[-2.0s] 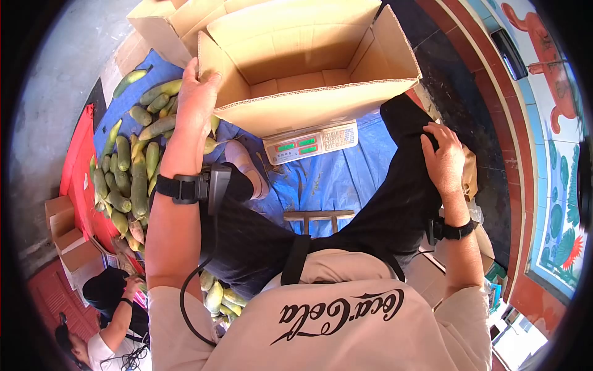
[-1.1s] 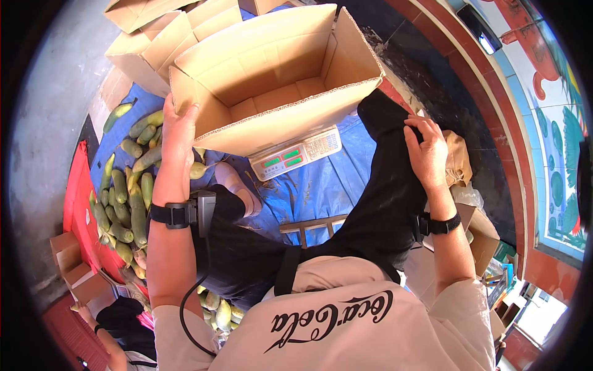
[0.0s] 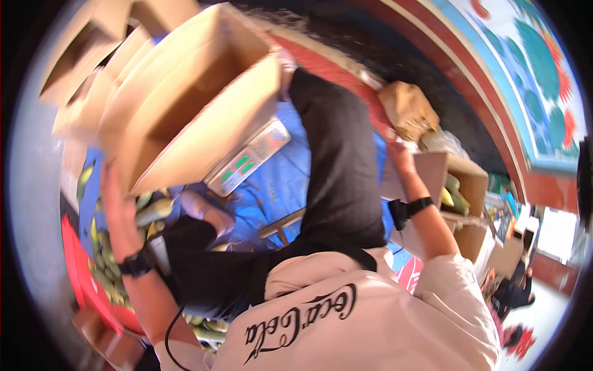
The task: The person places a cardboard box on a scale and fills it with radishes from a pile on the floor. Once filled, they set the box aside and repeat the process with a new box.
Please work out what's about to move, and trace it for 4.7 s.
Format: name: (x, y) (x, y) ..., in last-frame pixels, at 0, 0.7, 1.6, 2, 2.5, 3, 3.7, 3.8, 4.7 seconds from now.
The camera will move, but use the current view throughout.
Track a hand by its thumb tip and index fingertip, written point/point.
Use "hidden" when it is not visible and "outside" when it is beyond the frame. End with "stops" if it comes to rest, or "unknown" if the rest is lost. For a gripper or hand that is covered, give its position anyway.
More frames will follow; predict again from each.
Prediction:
large green radish: hidden hidden hidden (175, 317) (181, 303) (190, 300) (103, 311) (100, 308) (114, 101)
left hand: (113, 161)/(112, 152) (74, 202)/(74, 194) (116, 254)/(120, 242) (161, 275)/(159, 274) (176, 310)/(169, 313) (176, 310)/(178, 317) outside/(103, 365) outside/(95, 359) (127, 171)/(107, 170)
right hand: (386, 146)/(386, 146) (405, 176)/(405, 175) (384, 95)/(384, 90) (330, 96)/(328, 91) (330, 92)/(328, 86) (327, 96)/(324, 91) (187, 176)/(164, 137) (158, 255)/(104, 188) (197, 49)/(166, 23)

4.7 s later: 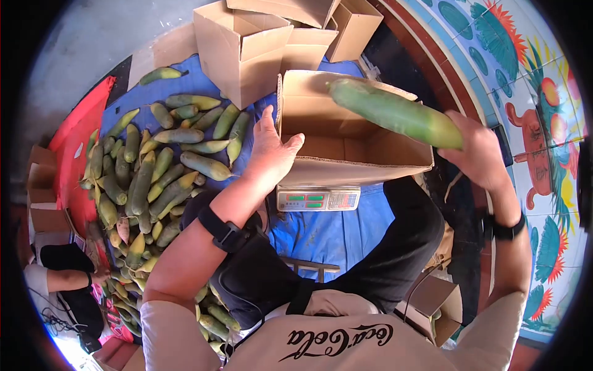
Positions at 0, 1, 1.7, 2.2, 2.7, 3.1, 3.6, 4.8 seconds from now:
large green radish: (397, 113) (330, 152) stops
long green radish: (195, 268) (195, 268) (195, 268) (195, 268) (195, 268) (195, 268) (205, 267) (405, 131)
small green radish: (213, 279) (213, 279) (213, 279) (212, 278) (192, 266) (188, 246) (188, 246) hidden
left hand: (299, 136)/(269, 109) (290, 152)/(280, 109) (154, 228)/(153, 219) (223, 288)/(207, 285) (184, 266)/(185, 272) (192, 287)/(178, 277) (208, 281)/(197, 282) (335, 327)/(360, 281)
right hand: (447, 152)/(449, 122) (375, 123)/(365, 113) (426, 209)/(425, 202) (426, 211)/(425, 204) (425, 212)/(425, 205) (425, 211)/(426, 206) (424, 213)/(426, 208) (435, 181)/(445, 151)

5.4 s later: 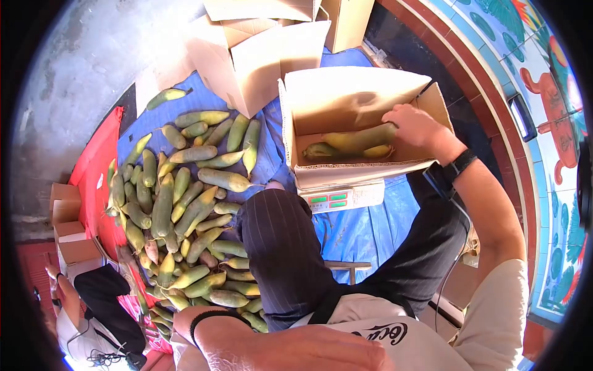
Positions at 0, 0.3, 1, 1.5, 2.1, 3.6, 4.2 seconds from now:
long green radish: (359, 139) (352, 149) stops
long yellow-tipped green radish: (229, 248) (229, 248) (229, 248) (229, 248) (237, 249) (162, 188) (338, 117)
right hand: (395, 138)/(388, 124) (418, 136)/(416, 124) (459, 215)/(464, 208) (451, 215)/(452, 209) (449, 213)/(449, 207) (448, 217)/(450, 214) (454, 220)/(458, 216)

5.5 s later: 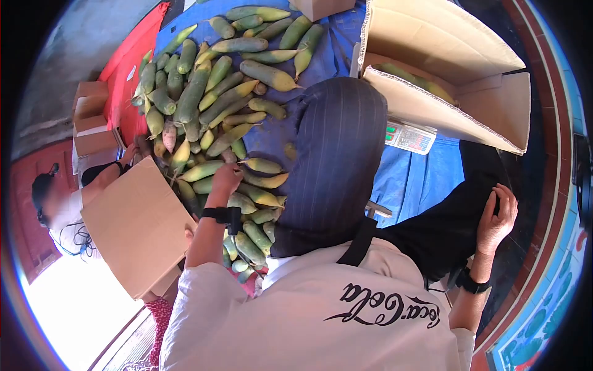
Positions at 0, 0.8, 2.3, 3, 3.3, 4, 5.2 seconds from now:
medium green radish: hidden (229, 179) (229, 179) (229, 179) (231, 178) (222, 132) (424, 71)
left hand: (242, 173)/(237, 170) (262, 201)/(260, 191) (234, 216)/(226, 198) (223, 189)/(209, 177) (225, 194)/(210, 175) (216, 160)/(210, 155) (474, 55)/(464, 43)
right hand: (496, 193)/(497, 188) (495, 192)/(498, 187) (491, 191)/(493, 187) (491, 190)/(493, 186) (491, 190)/(492, 186) (491, 192)/(494, 188) (502, 201)/(508, 197)

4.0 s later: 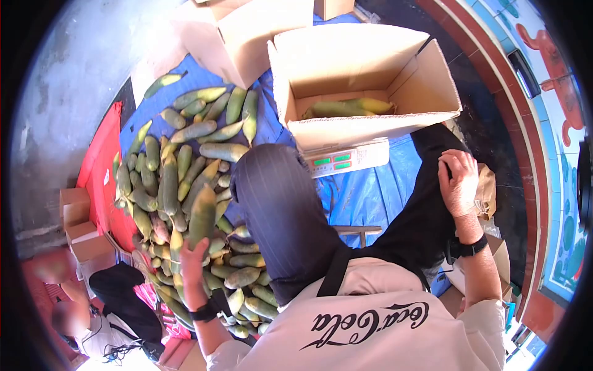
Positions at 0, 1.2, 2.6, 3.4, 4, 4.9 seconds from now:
medium green radish: (202, 215) (352, 92) stops
stubby pale green radish: (243, 276) hidden (232, 269) (364, 86) (374, 102) (374, 102)
left hand: (205, 240)/(199, 237) (369, 62)/(358, 56) (236, 277)/(221, 271) (380, 76)/(365, 74) (192, 200)/(192, 200) (243, 269)/(236, 255)
right hand: (444, 164)/(445, 160) (459, 165)/(462, 159) (447, 161)/(448, 158) (457, 165)/(460, 159) (453, 163)/(452, 160) (440, 159)/(440, 156)

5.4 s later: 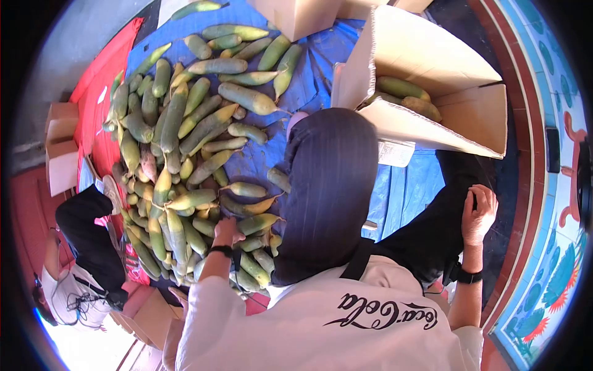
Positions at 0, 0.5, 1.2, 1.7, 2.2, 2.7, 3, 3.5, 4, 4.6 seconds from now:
tapered green and yellow radish: (257, 224) (208, 107) (410, 86) stops
green radish with pale tip: hidden hidden hidden hidden hidden hidden hidden hidden (236, 179) (440, 67)
left hand: (244, 239)/(234, 222) (192, 164)/(184, 147) (451, 74)/(439, 57) (240, 136)/(238, 138) (284, 181)/(282, 174) (271, 183)/(271, 170) (262, 174)/(257, 155) (252, 176)/(254, 164) (244, 186)/(223, 179) (424, 74)/(417, 46)
right hand: (473, 192)/(474, 189) (478, 197)/(481, 194) (481, 201)/(486, 199) (480, 199)/(482, 195) (478, 195)/(479, 191) (478, 193)/(478, 189) (478, 195)/(480, 191) (479, 192)/(481, 186) (480, 196)/(483, 193) (483, 204)/(487, 204)

